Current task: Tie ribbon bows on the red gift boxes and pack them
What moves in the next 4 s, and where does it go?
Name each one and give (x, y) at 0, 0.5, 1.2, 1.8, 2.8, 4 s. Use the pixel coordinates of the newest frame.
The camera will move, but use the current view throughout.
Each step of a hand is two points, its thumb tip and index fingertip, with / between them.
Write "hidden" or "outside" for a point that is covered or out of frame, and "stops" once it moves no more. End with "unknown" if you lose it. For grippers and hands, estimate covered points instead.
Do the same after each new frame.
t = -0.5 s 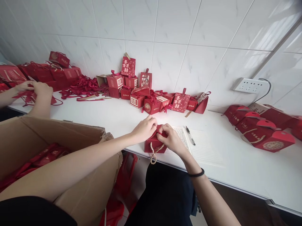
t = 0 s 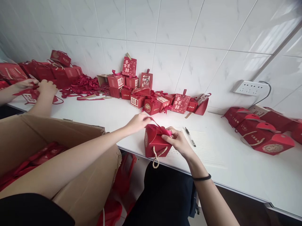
red satin ribbon: (162, 130) (174, 130) (198, 144) (169, 151) (171, 144) (171, 126)
left hand: (150, 119)/(146, 123) (138, 110)/(139, 112) (141, 112)/(141, 116) (145, 116)/(143, 118) (143, 109)/(141, 112) (144, 90)/(139, 97)
right hand: (162, 136)/(167, 139) (203, 125)/(200, 129) (291, 172)/(246, 162) (163, 136)/(171, 140) (178, 153)/(177, 154) (209, 105)/(202, 112)

